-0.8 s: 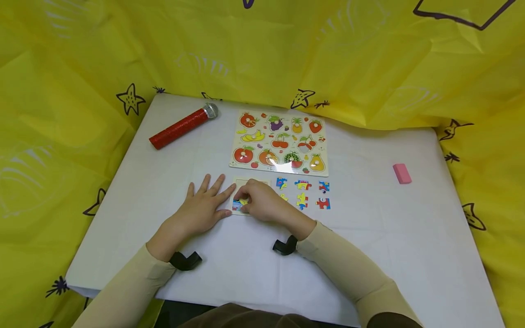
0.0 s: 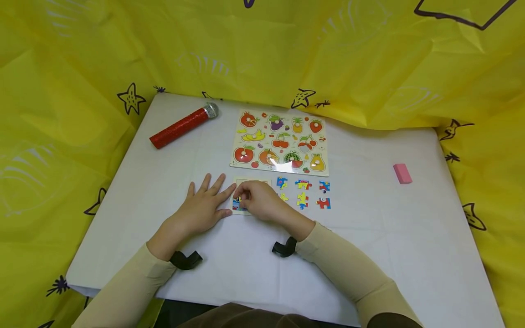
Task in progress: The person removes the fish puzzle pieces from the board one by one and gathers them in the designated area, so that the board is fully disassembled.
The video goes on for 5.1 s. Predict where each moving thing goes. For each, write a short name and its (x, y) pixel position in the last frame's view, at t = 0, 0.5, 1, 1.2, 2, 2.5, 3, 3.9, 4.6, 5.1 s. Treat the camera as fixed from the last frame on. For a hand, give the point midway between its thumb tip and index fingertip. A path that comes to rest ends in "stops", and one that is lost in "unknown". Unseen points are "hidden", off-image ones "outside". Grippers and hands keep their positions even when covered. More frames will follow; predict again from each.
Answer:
light blue corner puzzle piece: (238, 204) (241, 198) (264, 198) (275, 205) (278, 217) stops
right hand: (241, 202) (245, 195) (270, 196) (281, 201) (285, 214) (283, 214) (282, 204) (248, 206) (248, 210) (249, 205)

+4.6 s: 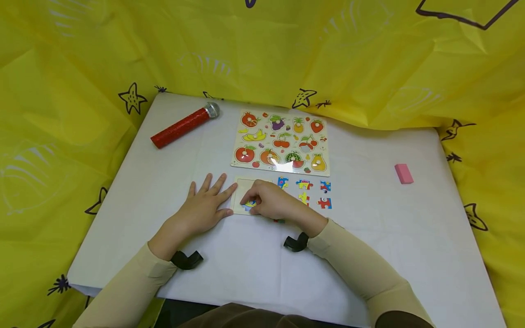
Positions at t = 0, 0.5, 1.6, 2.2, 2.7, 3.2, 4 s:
yellow and blue edge puzzle piece: (250, 205) (249, 205) (249, 201) (278, 197) (296, 209) (300, 217) (300, 218)
right hand: (249, 210) (250, 205) (252, 199) (282, 197) (303, 209) (307, 216) (308, 218)

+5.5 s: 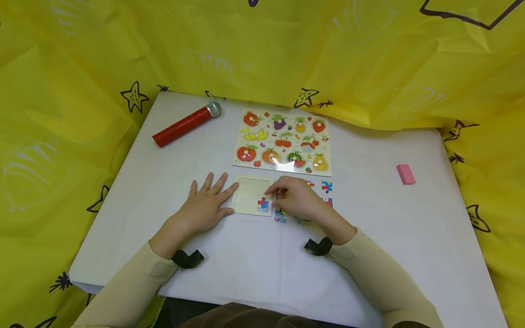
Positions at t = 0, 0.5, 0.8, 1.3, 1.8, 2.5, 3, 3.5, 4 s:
red and blue corner puzzle piece: (263, 205) (263, 205) (264, 205) (264, 203) (268, 198) (293, 202) (310, 207) (325, 216) (326, 220)
right hand: (272, 200) (262, 207) (263, 208) (264, 205) (268, 199) (297, 201) (315, 205) (329, 214) (331, 219)

